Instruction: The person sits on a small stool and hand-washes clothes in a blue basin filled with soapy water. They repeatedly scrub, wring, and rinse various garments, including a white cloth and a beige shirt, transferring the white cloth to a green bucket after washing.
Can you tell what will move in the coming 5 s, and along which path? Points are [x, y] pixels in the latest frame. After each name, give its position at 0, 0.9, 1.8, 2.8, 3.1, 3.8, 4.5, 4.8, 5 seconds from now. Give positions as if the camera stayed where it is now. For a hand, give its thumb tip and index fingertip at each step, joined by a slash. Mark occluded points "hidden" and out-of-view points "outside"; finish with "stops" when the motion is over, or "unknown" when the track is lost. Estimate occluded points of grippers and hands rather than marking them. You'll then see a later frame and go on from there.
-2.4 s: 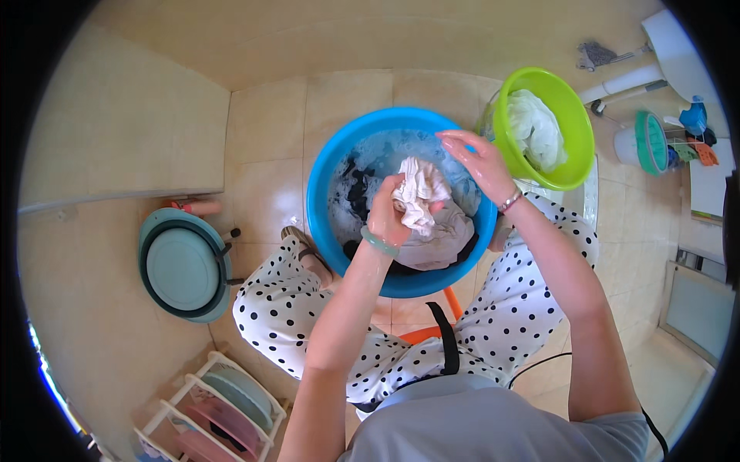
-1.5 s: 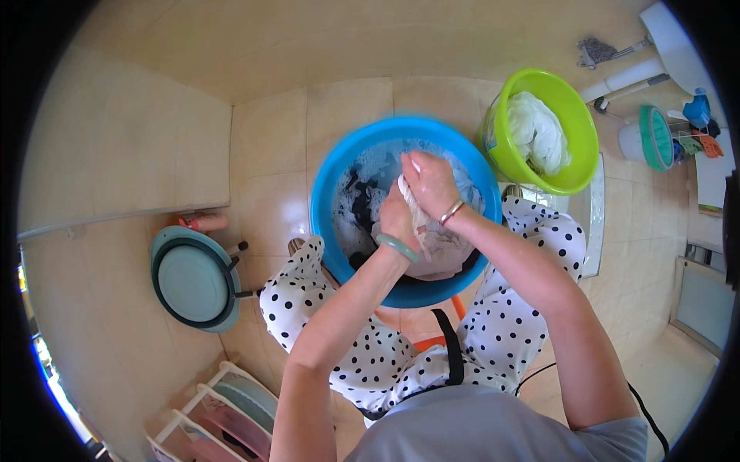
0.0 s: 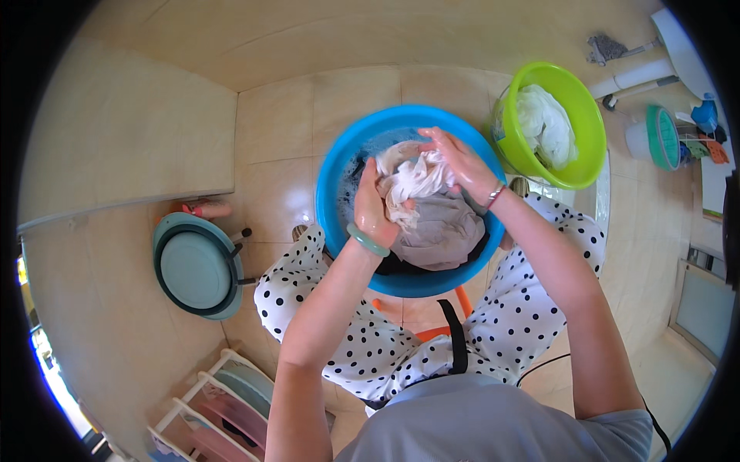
small white cloth: [412, 182] [416, 174] [418, 171] [429, 195] [419, 189] [404, 197] [436, 198] [413, 196] [436, 197]
left hand: [374, 159]/[401, 153] [388, 154]/[396, 159] [383, 151]/[399, 162] [417, 171]/[431, 176] [409, 171]/[422, 179] [388, 165]/[405, 173] [423, 171]/[435, 182] [396, 164]/[408, 178] [425, 167]/[434, 184]
right hand: [434, 133]/[419, 146] [439, 150]/[429, 155] [434, 145]/[425, 152] [417, 149]/[427, 161] [404, 167]/[414, 171] [388, 180]/[400, 186] [422, 149]/[432, 158] [397, 185]/[410, 187] [426, 153]/[436, 160]

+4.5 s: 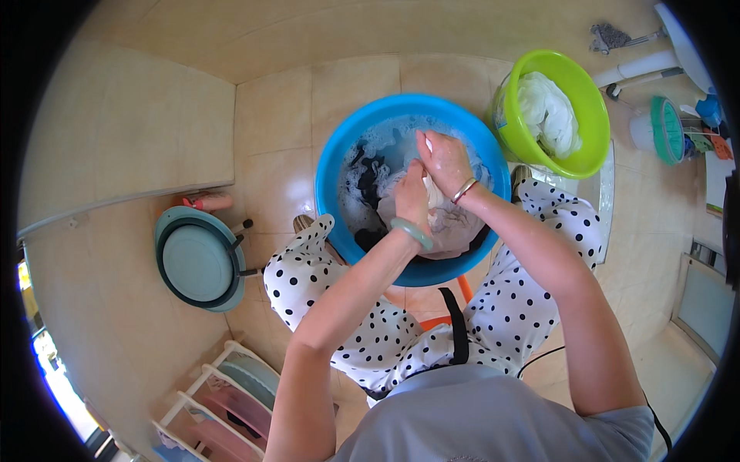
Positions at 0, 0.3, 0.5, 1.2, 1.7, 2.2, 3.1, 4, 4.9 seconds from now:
small white cloth: [431, 187] [408, 186] [431, 187] [402, 169] [420, 192] [406, 191] [408, 172] [394, 144] [405, 159]
left hand: [418, 160]/[430, 172] [390, 155]/[402, 168] [419, 156]/[429, 174] [371, 149]/[386, 153] [414, 173]/[426, 168] [396, 172]/[411, 166] [387, 140]/[412, 141] [390, 154]/[382, 155] [392, 155]/[402, 156]
right hand: [415, 139]/[425, 148] [390, 176]/[403, 177] [419, 143]/[429, 149] [405, 178]/[400, 173] [401, 156]/[410, 159] [386, 181]/[397, 183] [392, 247]/[394, 233] [415, 131]/[414, 126] [409, 155]/[397, 145]

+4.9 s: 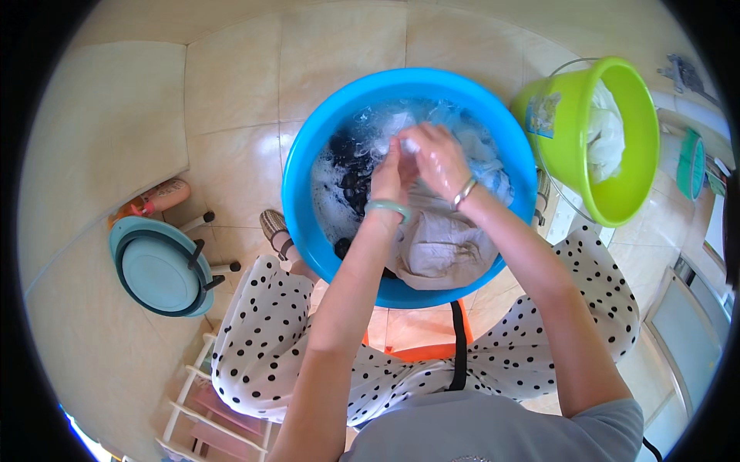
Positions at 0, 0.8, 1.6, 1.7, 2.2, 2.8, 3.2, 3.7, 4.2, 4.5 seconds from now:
small white cloth: [407, 143] [441, 190] [436, 197] [435, 192] [457, 138] [597, 112] stops
beige shirt: [442, 243] [442, 243] [442, 243] [442, 243] [442, 243] [442, 243] [442, 243] [426, 240] [439, 269] [439, 305]
pale blue garment: [488, 173] [488, 173] [488, 173] [488, 173] [488, 173] [488, 173] [488, 173] [474, 184] [518, 288] [518, 288]
left hand: [394, 143]/[405, 143] [450, 198]/[472, 209] [447, 219]/[428, 218] [443, 215]/[422, 209] [467, 160]/[460, 134] [552, 134]/[543, 113] [444, 193]/[442, 178] [431, 251]/[432, 227] [429, 226]/[419, 213] [366, 167]/[378, 160]
right hand: [420, 152]/[405, 138] [447, 169]/[418, 146] [423, 138]/[429, 172] [422, 138]/[427, 167] [487, 130]/[468, 115] [604, 142]/[575, 101] [465, 163]/[482, 133] [482, 161]/[484, 157] [460, 188]/[461, 175] [489, 188]/[468, 182]

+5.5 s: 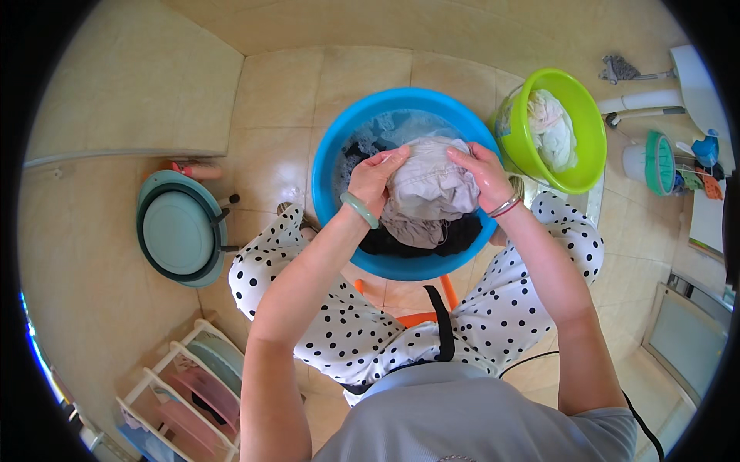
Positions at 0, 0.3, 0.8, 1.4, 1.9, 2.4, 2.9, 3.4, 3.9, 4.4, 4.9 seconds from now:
beige shirt: [428, 191] [445, 193] [436, 200] [440, 193] [447, 185] [443, 186] [445, 178] [428, 183] [424, 187] [432, 194] [447, 185]
left hand: [400, 143]/[408, 150] [406, 148]/[427, 162] [424, 175]/[436, 183] [406, 163]/[417, 172] [409, 162]/[428, 159] [405, 191]/[423, 201] [382, 135]/[404, 139] [420, 172]/[435, 178] [467, 180]/[470, 181] [413, 161]/[424, 157] [427, 178]/[432, 170]
right hand: [450, 149]/[446, 145] [411, 176]/[412, 174] [431, 150]/[437, 159] [407, 175]/[410, 177] [394, 197]/[398, 199] [480, 132]/[466, 132] [469, 149]/[471, 131] [431, 171]/[431, 175] [443, 153]/[423, 173] [458, 212]/[440, 210] [470, 147]/[457, 137]

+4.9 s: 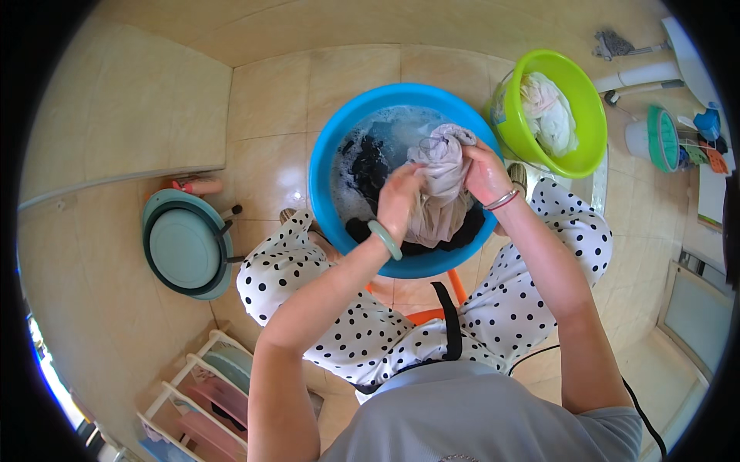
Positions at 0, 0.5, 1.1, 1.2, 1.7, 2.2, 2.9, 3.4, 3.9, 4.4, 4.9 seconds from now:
beige shirt: [439, 182] [432, 193] [437, 189] [438, 189] [431, 179] [441, 202] [437, 202] [417, 202] [410, 194] [444, 185] [451, 181]
left hand: [420, 176]/[426, 166] [414, 139]/[413, 150] [421, 134]/[408, 118] [435, 155]/[427, 122] [378, 121]/[394, 120] [422, 151]/[434, 160] [397, 150]/[400, 165] [379, 132]/[387, 128] [357, 121]/[383, 132] [395, 154]/[405, 158] [404, 157]/[414, 160]
right hand: [462, 139]/[448, 130] [449, 139]/[441, 148] [472, 129]/[464, 133] [475, 126]/[465, 129] [475, 118]/[472, 126] [428, 133]/[428, 139] [405, 155]/[410, 160] [413, 168]/[407, 130] [391, 182]/[392, 158] [386, 169]/[397, 173] [394, 165]/[403, 168]

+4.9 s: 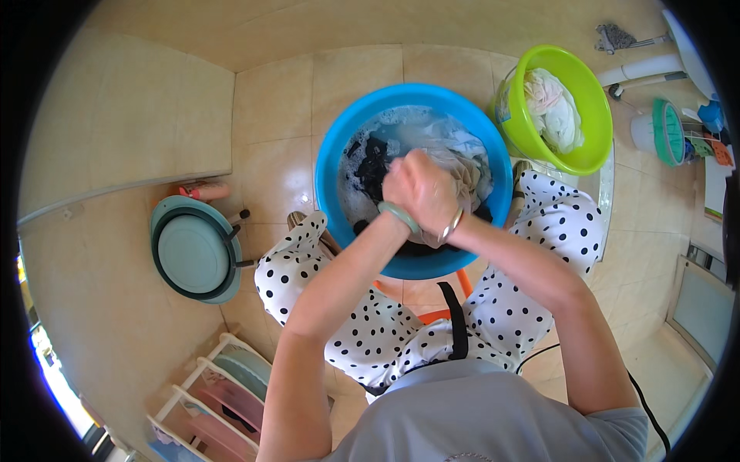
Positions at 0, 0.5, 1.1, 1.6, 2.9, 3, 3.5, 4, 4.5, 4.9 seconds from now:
beige shirt: [456, 182] [446, 178] [453, 193] [442, 200] [442, 180] [440, 179] [430, 200] [415, 191] [435, 201] [447, 201]
left hand: [408, 159]/[418, 162] [397, 155]/[410, 150] [406, 162]/[421, 158] [424, 162]/[437, 157] [393, 162]/[405, 164] [393, 159]/[404, 160] [408, 168]/[408, 147] [367, 117]/[384, 109] [400, 140]/[411, 151] [408, 155]/[421, 160]
right hand: [398, 168]/[407, 171] [385, 179]/[388, 179] [403, 166]/[409, 169] [422, 148]/[428, 158] [382, 190]/[390, 190] [386, 198]/[390, 193] [429, 158]/[416, 143] [413, 171]/[398, 145] [414, 134]/[420, 143] [406, 157]/[413, 163]

